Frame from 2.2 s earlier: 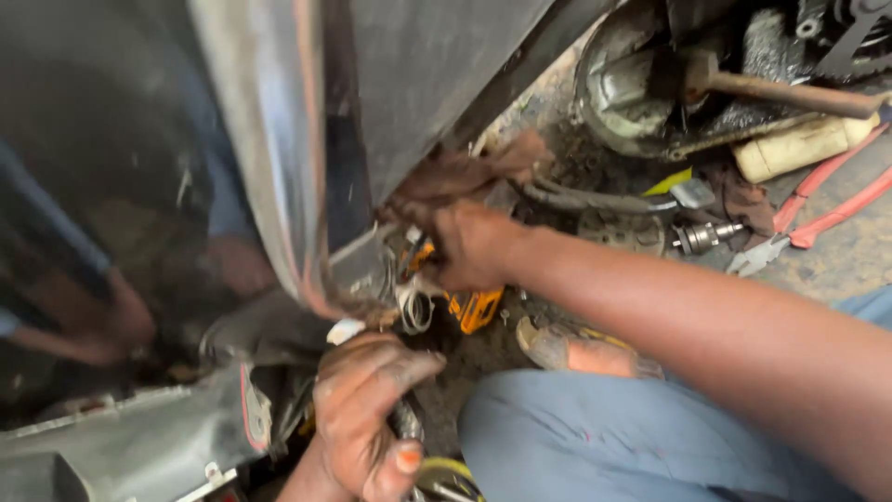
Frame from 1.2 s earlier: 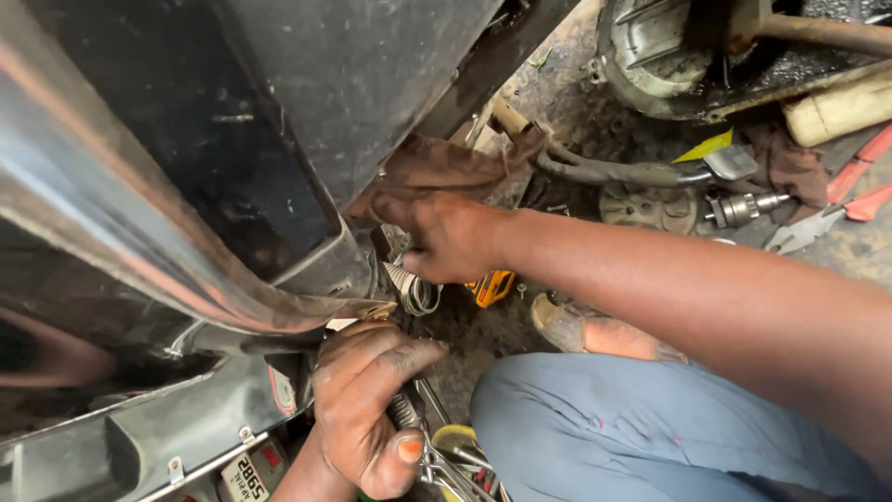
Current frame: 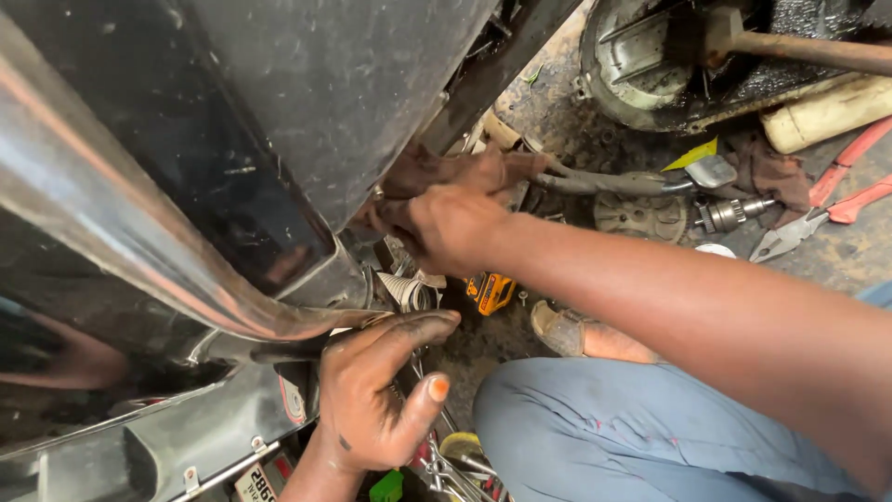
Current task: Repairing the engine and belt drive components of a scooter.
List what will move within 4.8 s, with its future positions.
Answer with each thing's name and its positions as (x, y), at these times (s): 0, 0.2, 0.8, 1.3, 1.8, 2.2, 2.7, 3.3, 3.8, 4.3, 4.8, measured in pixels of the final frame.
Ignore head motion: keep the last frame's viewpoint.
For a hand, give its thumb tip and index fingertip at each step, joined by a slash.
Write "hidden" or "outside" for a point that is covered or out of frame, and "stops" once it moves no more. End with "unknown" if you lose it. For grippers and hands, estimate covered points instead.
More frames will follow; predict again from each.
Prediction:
brown rag: (443, 173) (454, 192) (463, 173) (447, 163) (496, 97) (518, 164) (485, 162) (493, 156) (487, 161) (488, 150) (499, 142)
left hand: (446, 378)/(442, 325) (439, 378)/(438, 328) (446, 365)/(445, 324) (441, 362)/(440, 322) (430, 357)/(433, 323) (433, 354)/(437, 318) (433, 361)/(431, 323) (423, 351)/(427, 321) (423, 359)/(427, 329) (426, 366)/(428, 325) (416, 364)/(419, 337)
right hand: (420, 254)/(420, 228) (370, 251)/(363, 236) (382, 250)/(383, 236) (362, 246)/(351, 228) (500, 137)/(527, 137) (459, 226)/(455, 192) (423, 235)/(411, 193) (432, 212)/(430, 206) (425, 205)/(419, 184) (417, 218)/(417, 191) (427, 186)/(424, 166)

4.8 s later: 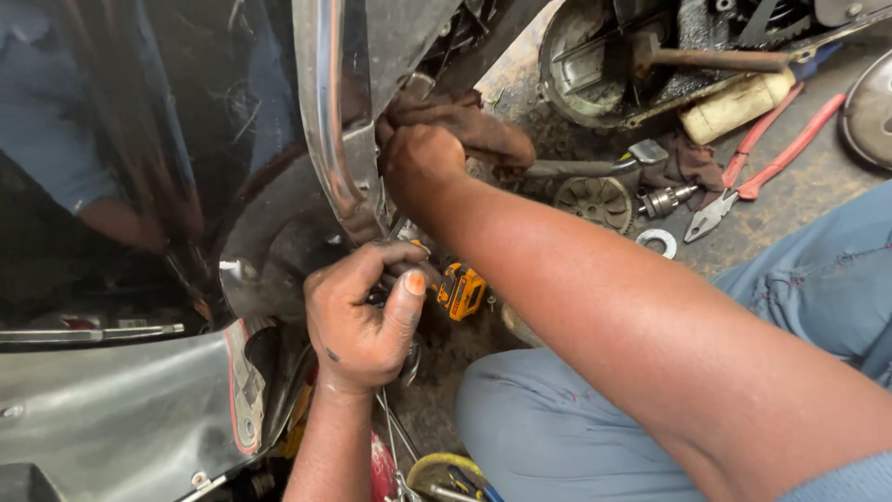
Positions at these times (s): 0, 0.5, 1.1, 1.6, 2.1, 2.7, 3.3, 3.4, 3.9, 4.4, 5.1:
brown rag: (463, 125) (460, 128) (443, 106) (454, 108) (432, 116) (426, 106) (430, 97) (430, 100) (440, 105) (424, 100) (440, 85)
left hand: (421, 270)/(419, 260) (415, 281)/(415, 263) (421, 265)/(418, 244) (436, 258)/(429, 238) (424, 244)/(417, 230) (421, 241)/(415, 232) (418, 234)/(418, 223) (420, 230)/(415, 226) (407, 239)/(406, 223) (405, 230)/(407, 222) (397, 246)/(401, 224)
right hand: (404, 171)/(398, 156) (451, 213)/(400, 161) (410, 207)/(369, 141) (394, 198)/(389, 173) (392, 200)/(351, 146) (376, 196)/(378, 173) (366, 163)/(345, 139) (367, 165)/(351, 143) (393, 157)/(390, 139) (361, 164)/(348, 138) (395, 152)/(399, 139)

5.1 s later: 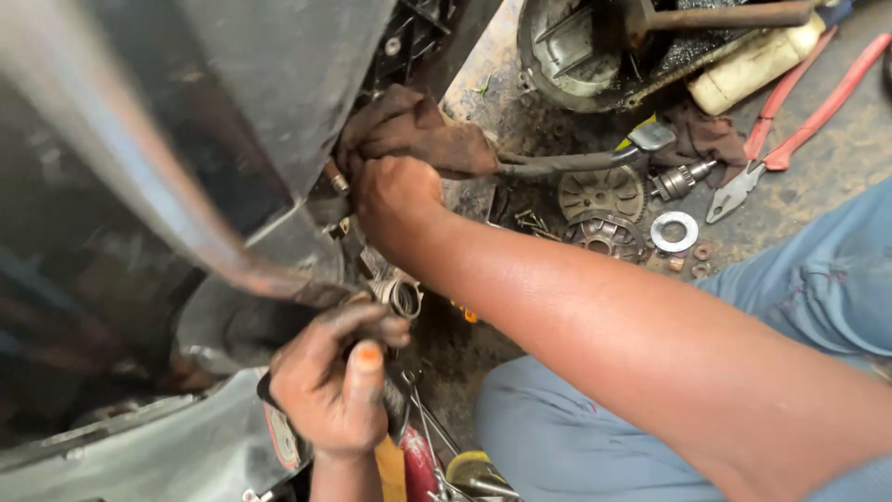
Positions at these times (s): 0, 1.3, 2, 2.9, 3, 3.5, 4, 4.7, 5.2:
brown rag: (411, 137) (433, 230) hidden hidden hidden (582, 328) (593, 334) (552, 362) (534, 367)
left hand: (370, 340)/(376, 305) (322, 385)/(332, 361) (497, 349)/(494, 316) (516, 310)/(509, 293) (502, 293)/(494, 277) (525, 316)/(498, 287) (516, 323)/(495, 297) (523, 318)/(510, 297) (559, 322)/(543, 317)
right hand: (374, 206)/(377, 191) (443, 253)/(436, 234) (601, 295)/(596, 260) (594, 251)/(595, 239) (607, 282)/(606, 272) (566, 299)/(555, 252) (593, 290)/(558, 260) (547, 338)/(532, 315) (541, 367)/(499, 347)

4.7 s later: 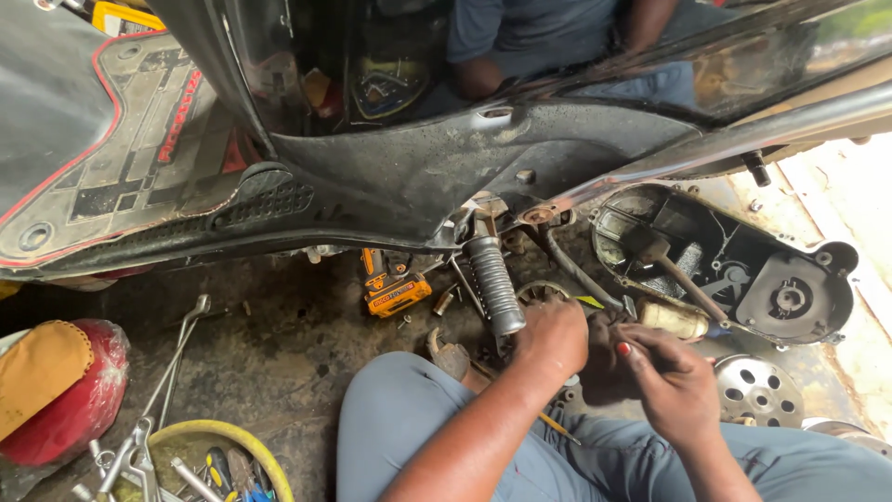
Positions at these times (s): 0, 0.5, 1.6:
brown rag: (608, 365) (600, 358) (651, 359)
left hand: (572, 333)/(568, 316) (584, 354)/(571, 343) (595, 310)/(588, 276)
right hand: (629, 350)/(624, 334) (606, 362)/(585, 332) (696, 331)/(688, 328)

